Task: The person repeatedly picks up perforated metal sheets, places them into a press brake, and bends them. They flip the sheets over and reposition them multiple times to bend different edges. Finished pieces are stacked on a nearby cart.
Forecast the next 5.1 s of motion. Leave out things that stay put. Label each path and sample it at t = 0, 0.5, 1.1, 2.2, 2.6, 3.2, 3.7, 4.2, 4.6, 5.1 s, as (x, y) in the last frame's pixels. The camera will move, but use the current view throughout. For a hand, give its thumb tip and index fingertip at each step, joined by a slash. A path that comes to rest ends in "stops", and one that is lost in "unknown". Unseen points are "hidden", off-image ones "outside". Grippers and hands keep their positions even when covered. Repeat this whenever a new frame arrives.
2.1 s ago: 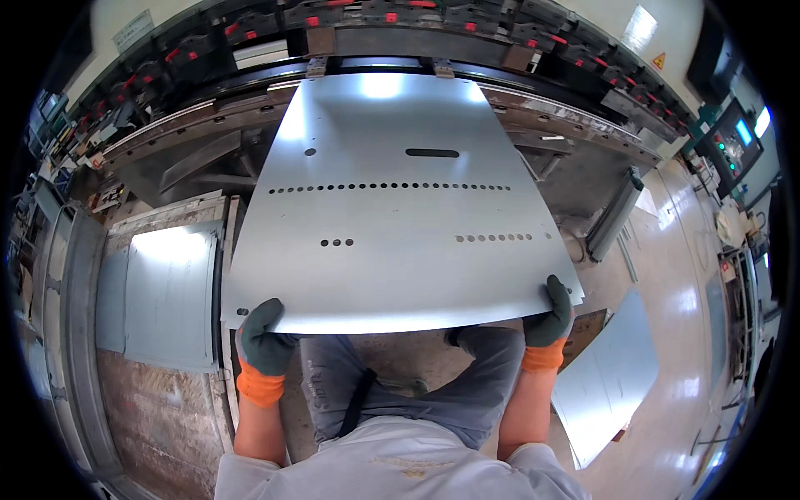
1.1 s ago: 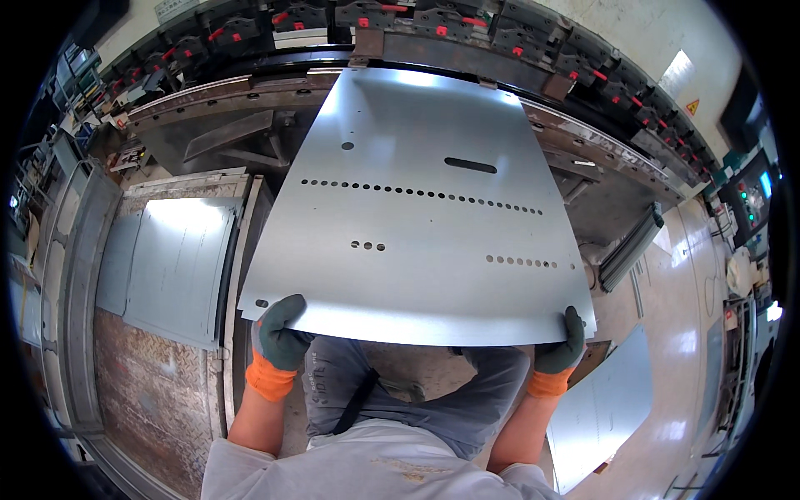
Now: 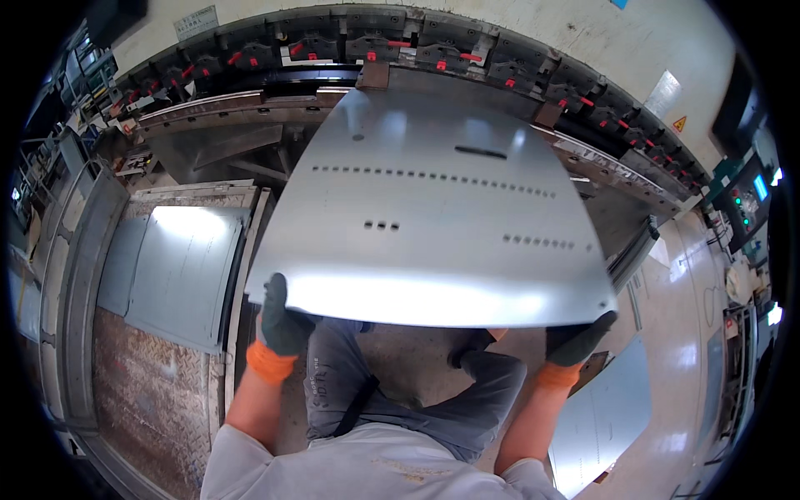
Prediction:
perforated metal sheet: (435, 182) (475, 36) (479, 47) (461, 181) (481, 248) (536, 249) (528, 242) (463, 222) (433, 179) (434, 180)
left hand: (281, 289)/(307, 263) outside/(317, 8) (237, 6)/(314, 26) (248, 187)/(278, 176) (416, 334)/(437, 326) (396, 190)/(412, 190) (410, 181)/(419, 176) (318, 232)/(319, 216) (336, 223)/(340, 213) (341, 220)/(352, 215)
right hand: (610, 312)/(592, 278) (672, 93)/(621, 79) (674, 83)/(621, 79) (566, 271)/(572, 247) (535, 356)/(539, 329) (576, 370)/(576, 354) (579, 372)/(581, 355) (577, 354)/(583, 331) (567, 258)/(567, 246) (568, 253)/(561, 240)

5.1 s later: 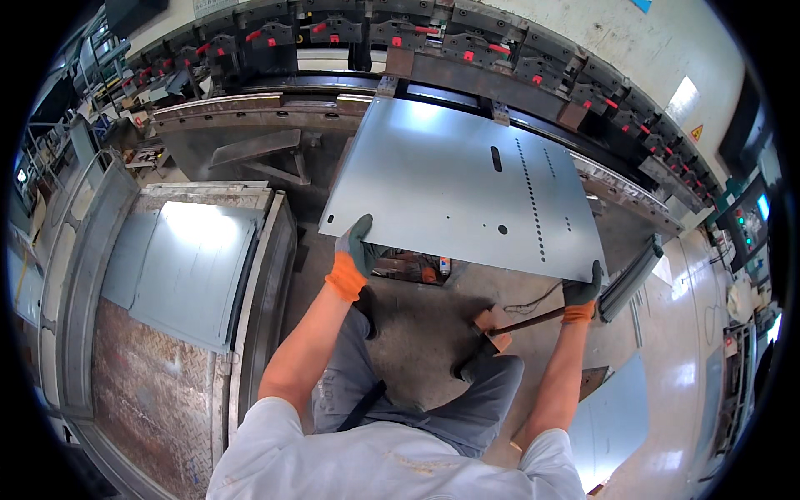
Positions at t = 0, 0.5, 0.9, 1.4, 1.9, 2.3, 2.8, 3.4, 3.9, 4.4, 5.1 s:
perforated metal sheet: (465, 181) (466, 184) (464, 199) (462, 206) (463, 210) (467, 210) (468, 195) (471, 178) (473, 182) (472, 179) (466, 177)
left hand: (366, 216)/(377, 213) (331, 234)/(325, 223) (362, 95)/(357, 90) (385, 76)/(379, 73) (386, 75)/(385, 70) (386, 81)/(391, 76) (337, 126)/(349, 137) (339, 204)/(339, 194) (337, 211)/(334, 199) (334, 206)/(334, 195) (335, 206)/(331, 193)
right hand: (594, 263)/(587, 251) (548, 269)/(544, 256) (549, 282)/(542, 273) (548, 292)/(540, 286) (548, 295)/(540, 288) (547, 292)/(540, 285) (562, 280)/(557, 270) (555, 252)/(552, 244) (574, 258)/(562, 244) (563, 256)/(562, 249) (561, 256)/(561, 248)

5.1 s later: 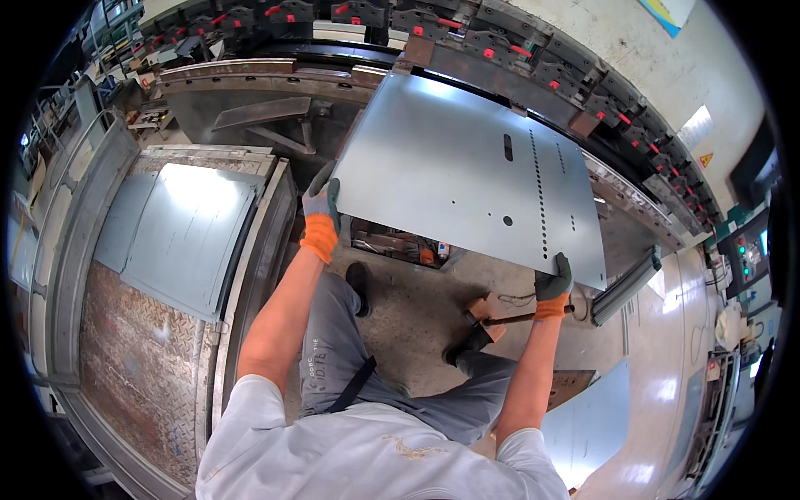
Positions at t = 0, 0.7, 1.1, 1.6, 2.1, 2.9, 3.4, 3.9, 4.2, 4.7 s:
perforated metal sheet: (475, 164) (477, 165) (476, 166) (478, 156) (534, 83) (537, 83) (525, 79) (510, 157) (492, 183) (488, 231)
left hand: (337, 179)/(334, 166) (338, 181)/(338, 168) (338, 182)/(338, 169) (330, 154)/(333, 139) outside outside (358, 8)/outside (339, 127)/(346, 101) (354, 175)/(364, 181) (402, 275)/(404, 279)
right hand: (561, 255)/(562, 248) (561, 256)/(561, 248) (562, 256)/(561, 247) (590, 238)/(581, 225) (663, 143)/(627, 136) (662, 100)/(632, 108) (653, 102)/(628, 112) (593, 215)/(584, 213) (544, 260)/(537, 252) (484, 315)/(476, 303)

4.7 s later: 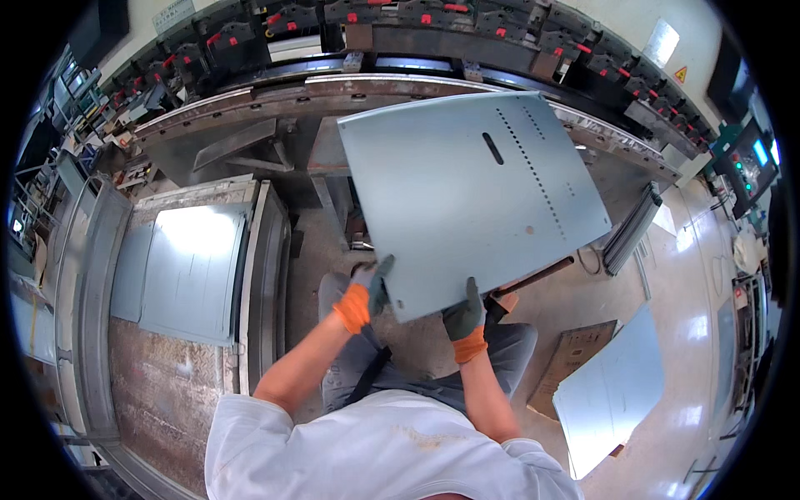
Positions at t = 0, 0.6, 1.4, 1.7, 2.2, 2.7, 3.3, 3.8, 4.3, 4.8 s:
perforated metal sheet: (462, 194) (523, 214) (419, 190) (407, 170) (408, 168) (415, 167) (409, 164) (409, 165) (405, 161) outside
left hand: (386, 256)/(392, 262) (397, 164)/(396, 168) (271, 256)/(272, 257) (274, 242)/(275, 244) (283, 237)/(292, 239) (282, 235)/(294, 238) (279, 233)/(293, 240) (279, 233)/(293, 237) (271, 230)/(283, 224) outside/(273, 3)
right hand: (481, 280)/(471, 270) (570, 309)/(561, 299) (539, 279)/(529, 266) (527, 238)/(515, 234) (587, 278)/(552, 245) (577, 277)/(562, 255) (571, 276)/(569, 253) (573, 274)/(568, 254) (604, 274)/(585, 244) (670, 70)/(652, 48)

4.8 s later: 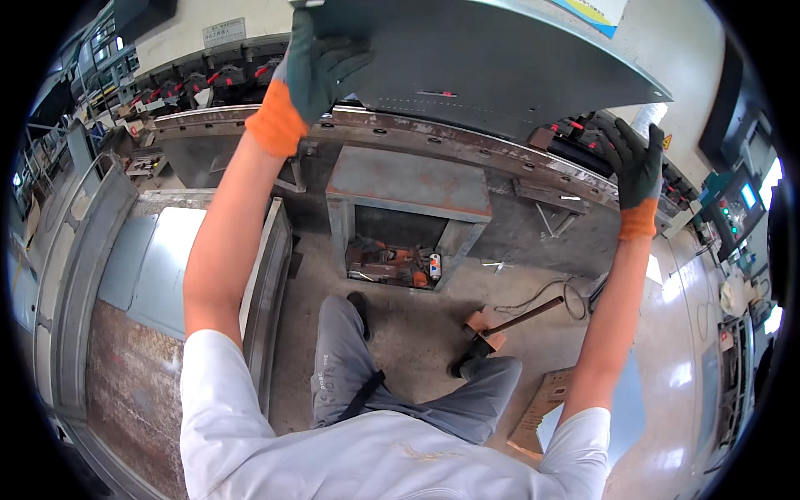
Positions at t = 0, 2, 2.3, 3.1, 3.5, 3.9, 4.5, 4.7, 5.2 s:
perforated metal sheet: (469, 65) (466, 193) (472, 240) (509, 254) (452, 219) (453, 187) (458, 184) (466, 184) (458, 184)
left hand: (307, 18)/(351, 39) (303, 185)/(337, 183) (382, 306)/(388, 298) (398, 205)/(405, 204) (322, 243)/(328, 232) (345, 220)/(357, 218) (373, 220)/(386, 219) stops
right hand: (656, 140)/(644, 120) (572, 280)/(576, 264) (517, 347)/(505, 331) (544, 377)/(541, 377) (552, 317)/(548, 317) (575, 251)/(564, 247) (582, 258)/(577, 252) stops

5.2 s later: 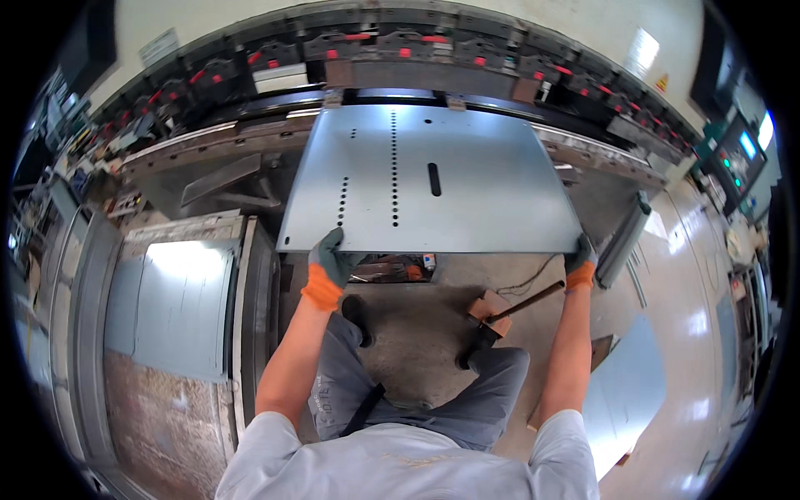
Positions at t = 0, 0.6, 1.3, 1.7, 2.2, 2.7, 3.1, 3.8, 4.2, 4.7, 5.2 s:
perforated metal sheet: (432, 171) (432, 170) (433, 171) (436, 172) (437, 173) (433, 171) (438, 170) (434, 169) (438, 165) (442, 81) (453, 69)
left hand: (340, 230)/(349, 221) (339, 229)/(354, 226) (339, 230)/(353, 226) (334, 232)/(346, 223) (336, 231)/(346, 221) (333, 230)/(344, 220) (342, 227)/(355, 225) (341, 227)/(351, 220) (336, 215)/(348, 208) (401, 75)/(378, 20) (404, 44)/(381, 20)
right hand: (585, 234)/(581, 227) (586, 233)/(584, 222) (585, 232)/(581, 224) (581, 231)/(580, 224) (584, 233)/(584, 226) (582, 231)/(581, 224) (587, 232)/(586, 222) (588, 231)/(587, 222) (602, 223)/(595, 216) (576, 269)/(560, 258) (502, 338)/(493, 339)

